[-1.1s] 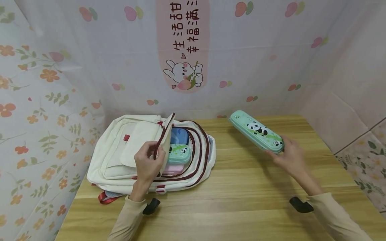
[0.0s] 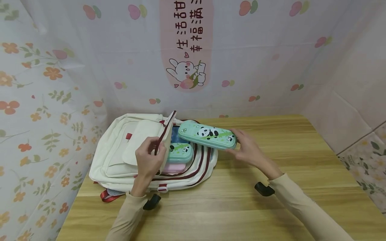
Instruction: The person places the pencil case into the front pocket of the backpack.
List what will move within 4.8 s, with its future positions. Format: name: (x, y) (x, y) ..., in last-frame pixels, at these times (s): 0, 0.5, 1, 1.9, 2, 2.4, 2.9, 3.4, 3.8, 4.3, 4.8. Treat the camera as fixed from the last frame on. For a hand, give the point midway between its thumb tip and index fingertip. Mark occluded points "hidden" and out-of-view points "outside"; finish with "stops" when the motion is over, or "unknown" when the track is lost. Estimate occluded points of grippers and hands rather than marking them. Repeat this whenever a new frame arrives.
mint green panda pencil case: (207, 135) (198, 134) (196, 133) (187, 134) (186, 133) (182, 133) (182, 133) (180, 135) (179, 135) (179, 136) (184, 137)
left hand: (163, 142) (159, 140) (158, 139) (162, 140) (163, 140) (163, 141) (163, 141) (164, 140) (165, 141) (165, 142) (178, 146)
right hand: (229, 140) (220, 134) (218, 133) (210, 134) (209, 134) (199, 134) (198, 134) (193, 135) (187, 136) (190, 139) (192, 137)

